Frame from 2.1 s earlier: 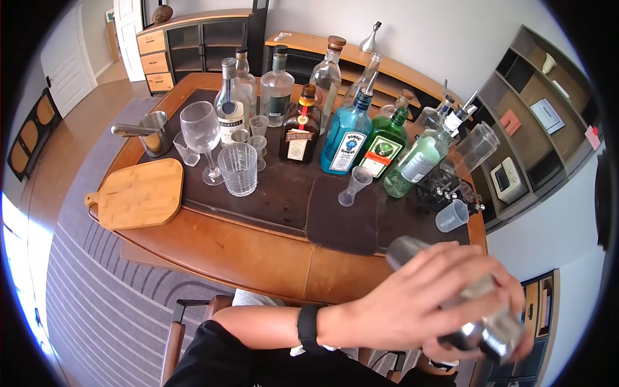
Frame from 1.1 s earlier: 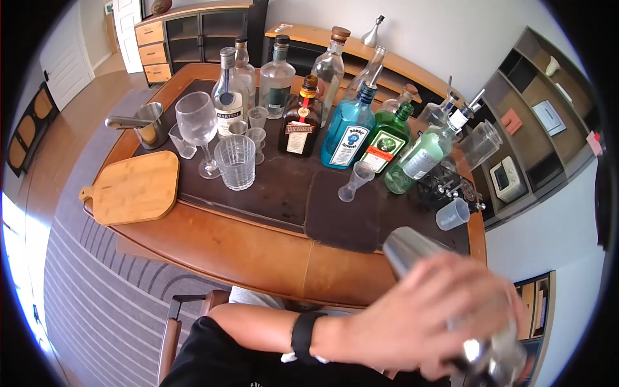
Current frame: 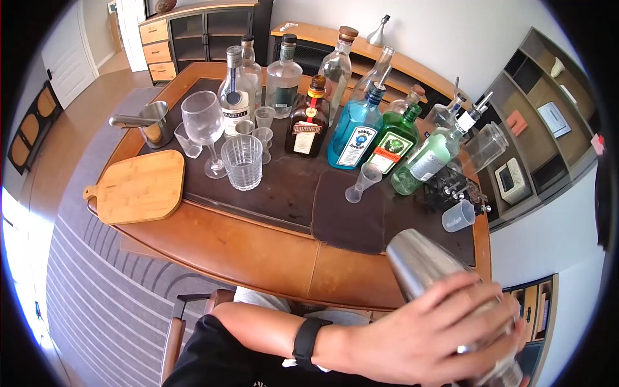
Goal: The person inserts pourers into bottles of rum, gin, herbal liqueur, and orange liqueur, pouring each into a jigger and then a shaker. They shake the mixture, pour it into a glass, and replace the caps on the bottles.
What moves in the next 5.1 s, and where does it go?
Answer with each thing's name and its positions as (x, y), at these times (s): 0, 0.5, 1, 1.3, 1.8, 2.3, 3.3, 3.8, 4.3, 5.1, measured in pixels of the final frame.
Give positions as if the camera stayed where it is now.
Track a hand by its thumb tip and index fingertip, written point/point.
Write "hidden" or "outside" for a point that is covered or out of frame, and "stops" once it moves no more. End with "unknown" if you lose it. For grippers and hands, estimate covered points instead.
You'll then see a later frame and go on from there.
steel shaker tin: (427, 271) (407, 253) (412, 266) (421, 257) (400, 281) (382, 275) (346, 263) (358, 254) (356, 254) (368, 255)
steel shaker strainer lid: (484, 348) (472, 305) (480, 300) (483, 322) (456, 281) (439, 307) (276, 308) (284, 271) (292, 248) (348, 249)
small steel shaker cap: (505, 375) (505, 311) (515, 297) (514, 328) (485, 267) (455, 318) hidden hidden (278, 237) (347, 222)
left hand: (466, 349)/(510, 313) (460, 322)/(496, 269) (482, 325)/(510, 262) (479, 330)/(515, 279) (449, 292)/(467, 239) (427, 327)/(452, 274) (254, 231)/(211, 189) (246, 225)/(202, 184) (257, 227)/(215, 185) (344, 240)/(316, 191)
right hand: (447, 322)/(531, 269) (438, 291)/(514, 241) (446, 288)/(517, 238) (447, 292)/(517, 243) (437, 297)/(500, 240) (422, 329)/(473, 280) (328, 355)/(350, 382) (363, 325)/(414, 296) (333, 323)/(401, 295) (363, 262)/(431, 213)

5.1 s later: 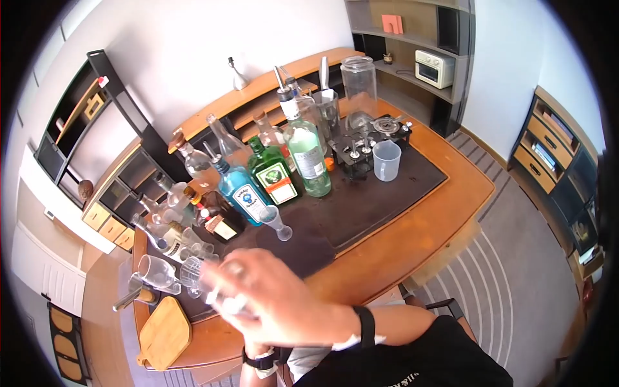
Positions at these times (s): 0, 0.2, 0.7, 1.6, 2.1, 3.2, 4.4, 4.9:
steel shaker tin: (259, 293) (258, 293) (268, 295) (285, 299) (274, 289) (270, 259) (267, 258) (272, 256)
steel shaker strainer lid: (234, 302) (243, 277) (248, 285) (270, 288) (257, 270) (252, 239) (243, 236) (245, 232)
small steel shaker cap: (219, 288) (236, 258) (250, 252) (252, 274) (249, 237) (371, 199) (358, 206) (358, 206)
left hand: (247, 292)/(219, 273) (282, 281)/(235, 255) (301, 286)/(248, 250) (309, 302)/(264, 251) (298, 288)/(248, 245) (295, 260)/(239, 226) (289, 256)/(231, 220) (297, 266)/(236, 218)
right hand: (227, 309)/(207, 267) (246, 290)/(231, 240) (246, 270)/(254, 249) (300, 270)/(267, 279) (278, 242)/(246, 230) (375, 205)/(368, 187) (251, 254)/(241, 223) (259, 234)/(246, 219)

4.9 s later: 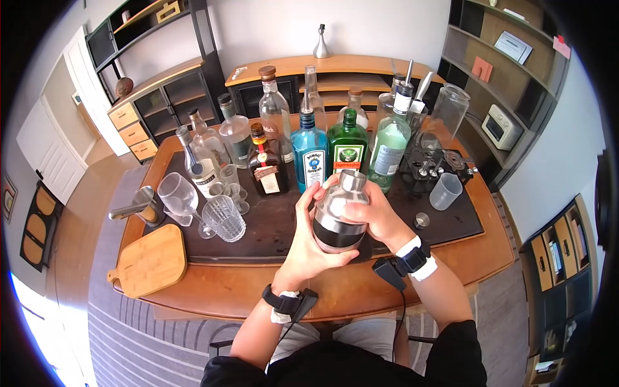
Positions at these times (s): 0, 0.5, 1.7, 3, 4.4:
steel shaker tin: (338, 235) (336, 229) (338, 229) (339, 229) (392, 284)
steel shaker strainer lid: (343, 201) (383, 175) (430, 203) (429, 211) (429, 211)
left hand: (358, 254)/(315, 180) (355, 254)/(316, 187) (355, 256)/(323, 195) (357, 256)/(320, 199) (188, 197)/(157, 176)
right hand: (344, 208)/(329, 186) (403, 180)/(377, 156) (431, 221)/(427, 193) (329, 263)/(351, 201) (378, 319)/(404, 255)

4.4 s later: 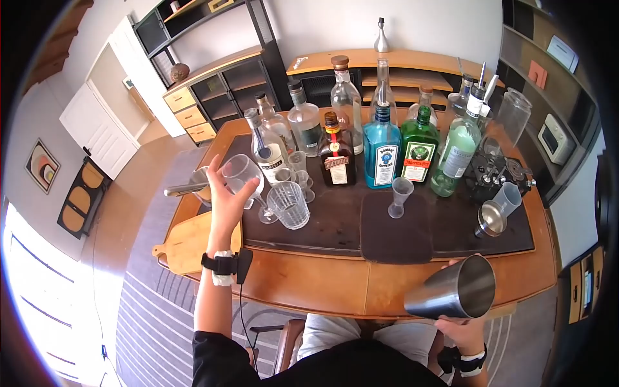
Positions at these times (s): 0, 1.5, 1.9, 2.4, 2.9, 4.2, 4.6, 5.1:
steel shaker tin: (453, 290) (491, 298) (502, 260) (481, 188) (458, 166) (435, 147) (433, 142) (432, 142)
stemmed wine glass: (245, 182) (375, 201) (389, 209) (392, 203) stops
left hand: (256, 181)/(222, 157) (395, 220)/(373, 164) (403, 232)/(392, 178) (396, 226)/(400, 177) (386, 226)/(397, 172) (385, 205)/(395, 165) (386, 205)/(396, 167) (385, 211)/(396, 169)
right hand: (434, 324)/(466, 262) (479, 330)/(500, 283) (486, 290)/(521, 227) (469, 214)/(501, 146) (451, 203)/(472, 129) (452, 174)/(433, 114) (455, 167)/(429, 110) (455, 164)/(427, 109)

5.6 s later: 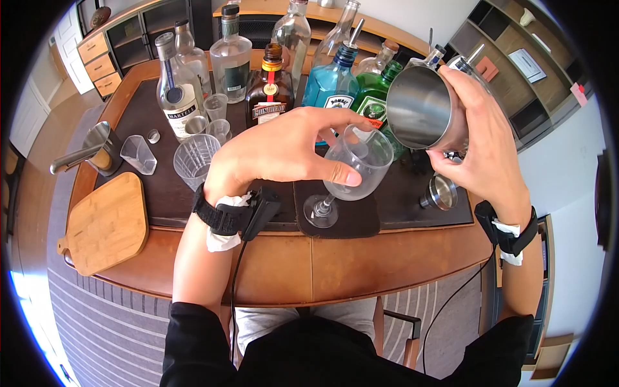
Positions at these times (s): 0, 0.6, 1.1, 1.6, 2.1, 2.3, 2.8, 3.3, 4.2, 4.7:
right hand: (442, 141)/(443, 72) (443, 140)/(438, 71) (448, 137)/(444, 67) (449, 135)/(445, 68) (449, 134)/(441, 68) (449, 133)/(441, 65) (455, 130)/(443, 62) (458, 129)/(444, 61) (461, 128)/(439, 62) (455, 134)/(426, 69)

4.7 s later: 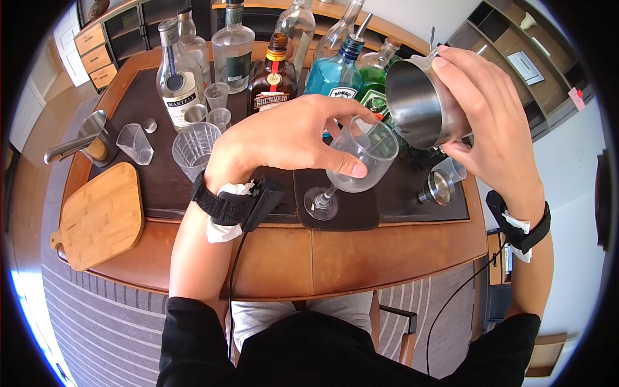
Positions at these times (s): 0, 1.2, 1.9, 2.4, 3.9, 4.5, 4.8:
steel shaker tin: (433, 101) (437, 102) (422, 123) (430, 169) (424, 177) stops
stemmed wine glass: (357, 161) (359, 162) (365, 164) (372, 162) (395, 110) (503, 75) (478, 75)
left hand: (362, 178)/(373, 120) (362, 177)/(361, 125) (360, 180)/(368, 119) (363, 190)/(378, 121) (434, 68)/(385, 36) (556, 71)/outside (535, 63)/outside
right hand: (459, 129)/(438, 64) (435, 116)/(413, 92) (420, 158)/(460, 97) (420, 186)/(456, 152) (400, 265)/(416, 242) (399, 264)/(406, 249) (398, 263)/(404, 249)

